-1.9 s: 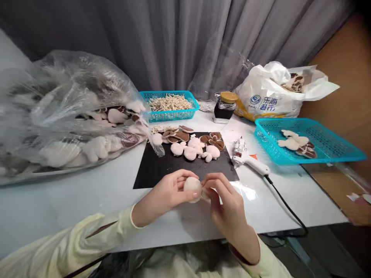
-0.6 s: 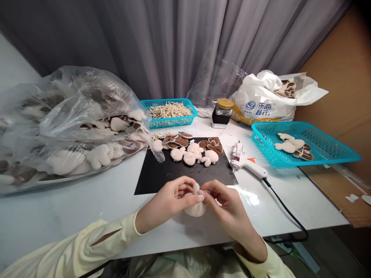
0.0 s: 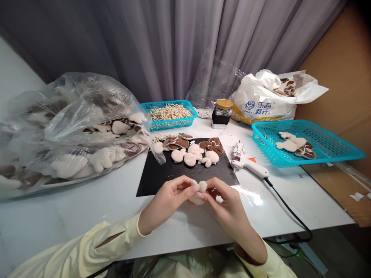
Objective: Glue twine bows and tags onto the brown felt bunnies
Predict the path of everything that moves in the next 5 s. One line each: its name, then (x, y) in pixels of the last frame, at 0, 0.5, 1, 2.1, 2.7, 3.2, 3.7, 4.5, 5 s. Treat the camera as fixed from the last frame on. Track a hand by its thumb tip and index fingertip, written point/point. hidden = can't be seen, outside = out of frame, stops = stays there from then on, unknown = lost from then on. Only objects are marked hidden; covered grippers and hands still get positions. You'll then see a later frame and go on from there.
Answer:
brown and cream felt bunny: (198, 194) (211, 160) (201, 175) stops
brown and cream felt bunny: hidden hidden hidden (168, 120) (190, 201) (193, 202) (192, 201) (191, 199) (195, 195)
left hand: (200, 187)/(200, 191) (191, 180)/(191, 164) (178, 152)/(184, 149) (167, 126)/(171, 123) (188, 205)/(192, 201) (190, 209)/(191, 209) (190, 206)/(191, 211) (188, 203)/(191, 201) (188, 199)/(190, 201)
right hand: (201, 192)/(203, 196) (216, 173)/(213, 177) (230, 191)/(201, 172) (254, 177)/(223, 193) (204, 204)/(195, 204) (202, 209)/(191, 209) (197, 206)/(193, 216) (202, 203)/(194, 200) (198, 200)/(195, 185)

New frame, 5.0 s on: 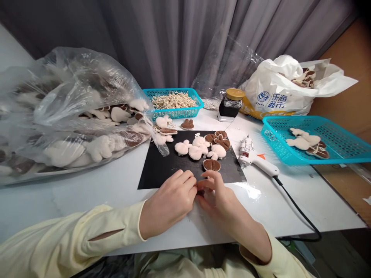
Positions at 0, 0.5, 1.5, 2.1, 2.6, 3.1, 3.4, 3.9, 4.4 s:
brown and cream felt bunny: (199, 191) (182, 162) (167, 143) (173, 145) (230, 135) (256, 139) (256, 140) (256, 132) (248, 131)
left hand: (192, 194)/(193, 195) (181, 161)/(181, 165) (166, 142)/(165, 147) (170, 144)/(175, 145) (225, 138)/(226, 140) (254, 139)/(253, 142) (256, 142)/(258, 145) (259, 133)/(259, 134) (258, 140)/(257, 143)
right hand: (203, 195)/(201, 180) (202, 198)/(193, 178) unknown

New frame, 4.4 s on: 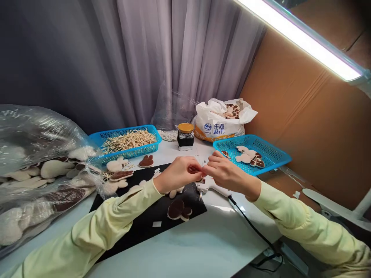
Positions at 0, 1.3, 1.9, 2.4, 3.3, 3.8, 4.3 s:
brown and cream felt bunny: (197, 170) (202, 167) (201, 177) (204, 175) (201, 168) (200, 178) (184, 165)
left hand: (205, 177)/(205, 180) (204, 171)/(204, 173) (208, 174)/(207, 175) (208, 181)/(200, 167) (202, 169)/(205, 163) (206, 176)/(198, 166) (185, 163)/(185, 162)
right hand: (208, 167)/(209, 179) (209, 162)/(208, 171) (208, 171)/(211, 181) (208, 163)/(211, 173) (210, 172)/(215, 184) (204, 154)/(198, 154) (186, 154)/(184, 149)

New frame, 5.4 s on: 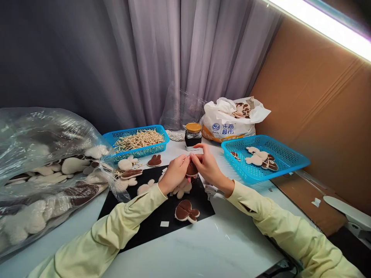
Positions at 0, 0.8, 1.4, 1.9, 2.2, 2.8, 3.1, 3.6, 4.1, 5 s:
brown and cream felt bunny: (191, 168) (185, 165) (181, 169) (168, 173) (163, 195) (165, 213) (168, 211) (166, 205) (172, 200) (157, 177)
left hand: (192, 157)/(194, 165) (185, 155)/(185, 161) (178, 161)/(182, 163) (167, 158)/(175, 159) (163, 187)/(171, 184) (172, 197)/(171, 226) (171, 194)/(175, 223) (171, 201)/(171, 201) (171, 202)/(173, 201) (152, 185)/(156, 189)
right hand: (191, 155)/(192, 150) (179, 138)/(180, 136) (163, 141)/(162, 140) (163, 149)/(163, 145) (171, 203)/(171, 195) (181, 216)/(171, 214) (182, 213)/(180, 226) (179, 210)/(172, 198) (179, 200)/(179, 198) (208, 211)/(214, 214)

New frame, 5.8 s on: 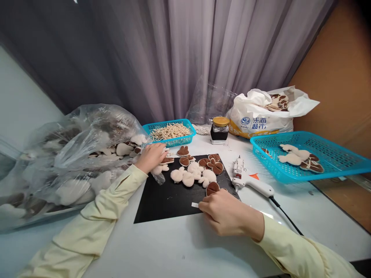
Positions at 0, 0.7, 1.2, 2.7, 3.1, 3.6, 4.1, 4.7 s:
brown and cream felt bunny: (183, 151) (189, 178) (193, 199) (187, 197) (189, 202) (188, 198) (190, 198) (191, 194)
left hand: (169, 152)/(169, 148) (189, 145)/(187, 140) (176, 206)/(191, 202) (192, 206)/(194, 210) (194, 206)/(194, 211) (193, 205)/(195, 207) (193, 203)/(195, 208) (193, 201)/(196, 202)
right hand: (210, 216)/(212, 221) (221, 195)/(222, 194) (215, 203)/(213, 202) (198, 202)/(194, 207) (196, 202)/(195, 210) (196, 204)/(193, 209) (197, 201)/(194, 207) (202, 202)/(196, 195)

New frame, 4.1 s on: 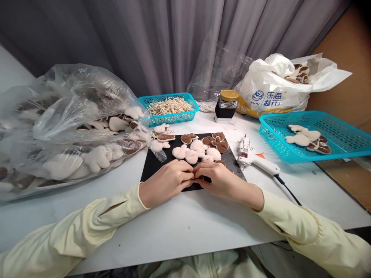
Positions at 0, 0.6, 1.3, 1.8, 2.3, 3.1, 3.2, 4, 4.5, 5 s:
brown and cream felt bunny: (195, 175) (196, 170) (182, 163) (180, 164) (182, 171) (238, 145) (244, 149) (256, 161) (240, 152) (245, 143)
left hand: (194, 180)/(196, 184) (194, 178)/(197, 179) (182, 160)/(192, 170) (182, 164)/(192, 167) (183, 170)/(188, 174) (238, 151)/(241, 152) (245, 153)/(249, 156) (257, 169)/(261, 171) (259, 158)/(259, 160) (252, 146)/(253, 148)
right hand: (199, 178)/(195, 183) (203, 179)/(198, 172) (248, 101)/(247, 95) unknown

